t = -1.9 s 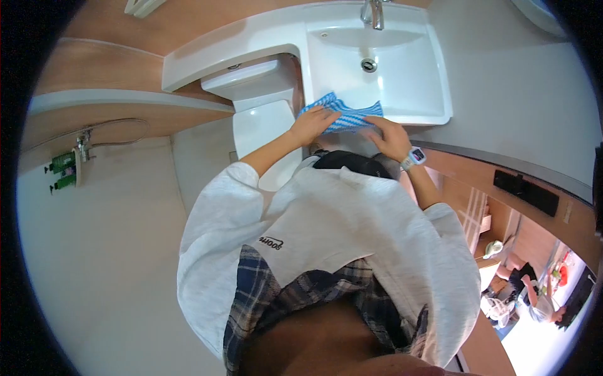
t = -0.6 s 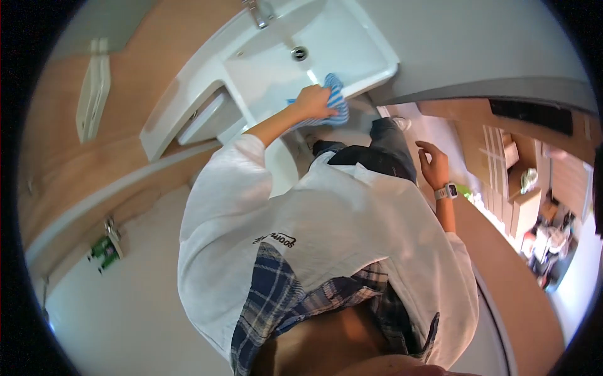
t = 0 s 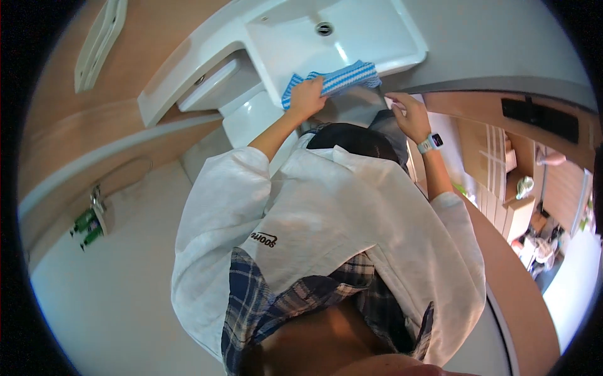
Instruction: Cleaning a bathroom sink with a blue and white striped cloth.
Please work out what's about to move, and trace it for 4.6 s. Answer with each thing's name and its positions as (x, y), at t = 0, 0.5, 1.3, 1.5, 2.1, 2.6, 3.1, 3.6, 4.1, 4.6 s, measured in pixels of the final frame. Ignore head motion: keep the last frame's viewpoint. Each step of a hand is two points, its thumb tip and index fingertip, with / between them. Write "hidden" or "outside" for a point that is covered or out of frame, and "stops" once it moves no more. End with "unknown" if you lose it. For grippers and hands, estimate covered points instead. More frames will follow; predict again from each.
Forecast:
blue and white striped cloth: (334, 82) (343, 81) (331, 83) (338, 82) (408, 60) (337, 78) (393, 64) (349, 77) (335, 78) (366, 67)
left hand: (325, 96)/(319, 82) (350, 92)/(339, 79) (324, 101)/(309, 88) (332, 89)/(319, 84) (400, 90)/(403, 55) (339, 99)/(325, 80) (411, 62)/(380, 48) (340, 99)/(339, 76) (329, 100)/(324, 76) (352, 89)/(361, 67)
right hand: (393, 105)/(389, 95) (419, 127)/(416, 118) (397, 112)/(393, 105) (395, 124)/(393, 118) (442, 148)/(440, 143) (417, 132)/(415, 127) (431, 201)/(432, 198) (370, 89)/(360, 71) (353, 88)/(339, 75) (384, 86)/(374, 68)

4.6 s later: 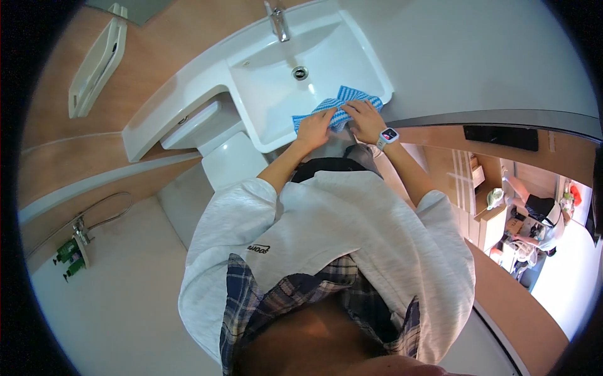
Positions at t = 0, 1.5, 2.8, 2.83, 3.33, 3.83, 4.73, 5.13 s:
blue and white striped cloth: (339, 108) (256, 83) (235, 49) (241, 45) (248, 46) (309, 46) (348, 98) (304, 110)
left hand: (327, 129)/(335, 108) (268, 99)/(247, 81) (261, 61)/(250, 47) (264, 58)/(254, 43) (255, 75)/(255, 70) (297, 41)/(302, 35) (343, 104)/(343, 99) (310, 108)/(310, 101)
right hand: (355, 125)/(346, 108) (388, 175)/(388, 166) (384, 206)/(384, 202) (382, 210)/(383, 206) (374, 235)/(376, 230) (413, 206)/(413, 202) (385, 158)/(387, 150) (309, 129)/(316, 104)

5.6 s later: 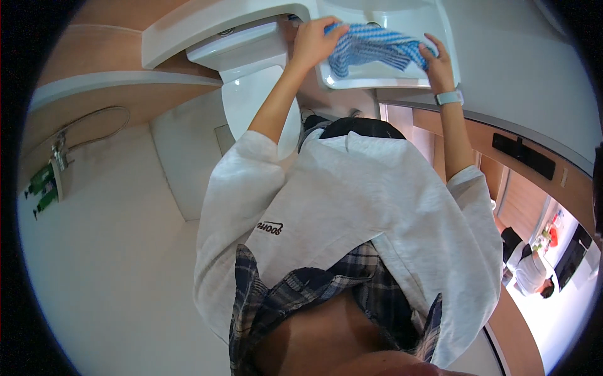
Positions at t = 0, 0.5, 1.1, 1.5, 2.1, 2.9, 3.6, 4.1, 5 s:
blue and white striped cloth: (375, 48) (378, 76) (376, 86) (374, 79) (390, 73) (396, 77) (341, 72) (384, 77) (350, 75)
left hand: (347, 33)/(339, 29) (354, 80)/(349, 78) (344, 105)/(352, 93) (361, 94)/(366, 69) (365, 83)/(375, 68) (378, 98)/(376, 81) (337, 88)/(341, 71) (385, 98)/(376, 74) (346, 103)/(345, 69)
right hand: (417, 44)/(420, 36) (419, 91)/(416, 84) (407, 104)/(405, 96) (388, 90)/(386, 70) (396, 88)/(395, 64) (409, 95)/(411, 72) (359, 89)/(352, 76) (399, 97)/(395, 74) (367, 87)/(360, 74)

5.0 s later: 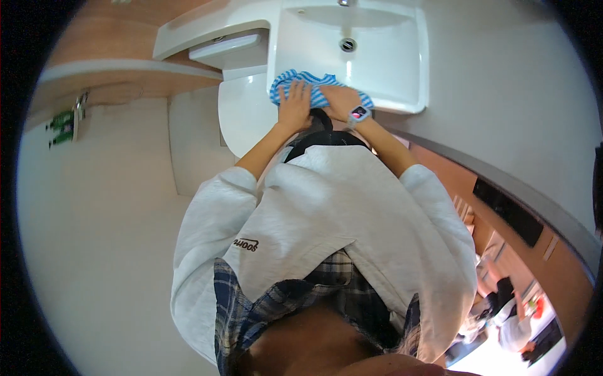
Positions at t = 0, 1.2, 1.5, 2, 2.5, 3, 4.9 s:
blue and white striped cloth: (315, 89) (360, 93) (374, 97) (299, 86) (308, 83) (297, 73) (317, 86)
left hand: (308, 117)/(310, 84) (349, 111)/(352, 91) (358, 110)/(361, 93) (280, 114)/(285, 89) (289, 105)/(301, 86) (277, 74)/(292, 69) (301, 104)/(309, 86)
right hand: (330, 104)/(325, 90) (376, 107)/(376, 92) (384, 114)/(389, 96) (313, 109)/(310, 88) (325, 109)/(329, 90) (275, 111)/(296, 87) (319, 106)/(319, 87)

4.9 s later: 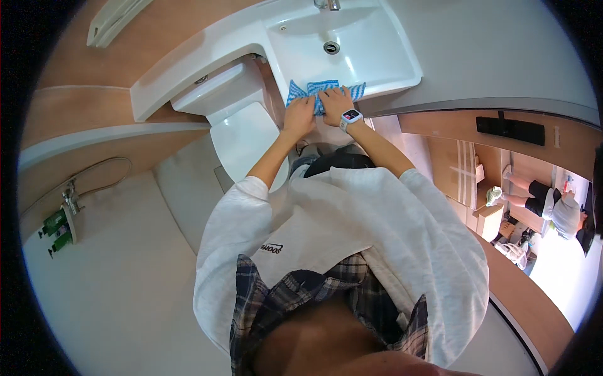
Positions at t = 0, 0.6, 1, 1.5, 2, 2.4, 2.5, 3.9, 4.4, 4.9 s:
blue and white striped cloth: (320, 95) (326, 95) (370, 89) (310, 96) (292, 81) (263, 44) (261, 34) (240, 33) (271, 58) (312, 96)
left hand: (313, 117)/(314, 97) (327, 119)/(323, 87) (373, 98)/(371, 78) (305, 116)/(313, 98) (277, 91)/(292, 65) (257, 45)/(255, 25) (256, 45)/(245, 18) (247, 60)/(250, 25) (260, 91)/(289, 75) (336, 111)/(339, 86)
right hand: (328, 113)/(322, 95) (333, 114)/(332, 93) (382, 106)/(378, 83) (392, 158)/(392, 150) (391, 178)/(393, 171) (398, 183)/(399, 177) (401, 182)/(402, 177) (396, 185)/(396, 181) (365, 214)/(365, 209) (388, 204)/(386, 199)

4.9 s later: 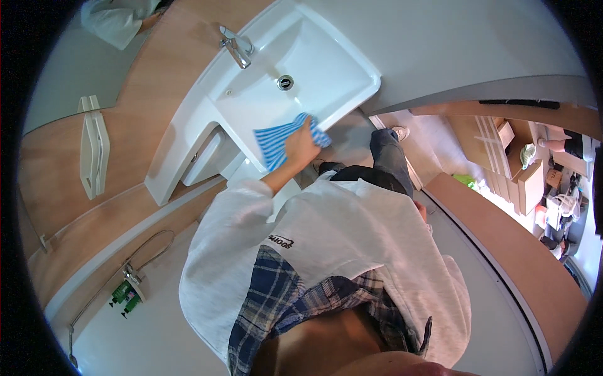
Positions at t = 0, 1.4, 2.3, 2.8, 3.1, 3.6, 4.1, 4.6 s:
blue and white striped cloth: (286, 140) (299, 134) (298, 139) (298, 135) (299, 136) (299, 134) (296, 136) (292, 139)
left hand: (315, 145)/(308, 117) (316, 142)/(310, 128) (305, 151)/(299, 139) (306, 149)/(301, 137) (306, 150)/(302, 140) (309, 147)/(304, 137) (307, 150)/(299, 141) (301, 152)/(294, 134)
right hand: (410, 204)/(408, 199) (414, 242)/(413, 235) (395, 221)/(397, 220) (394, 223)/(401, 221) (393, 229)/(401, 225) (378, 225)/(386, 216) (379, 204)/(387, 188) (364, 130)/(360, 115)

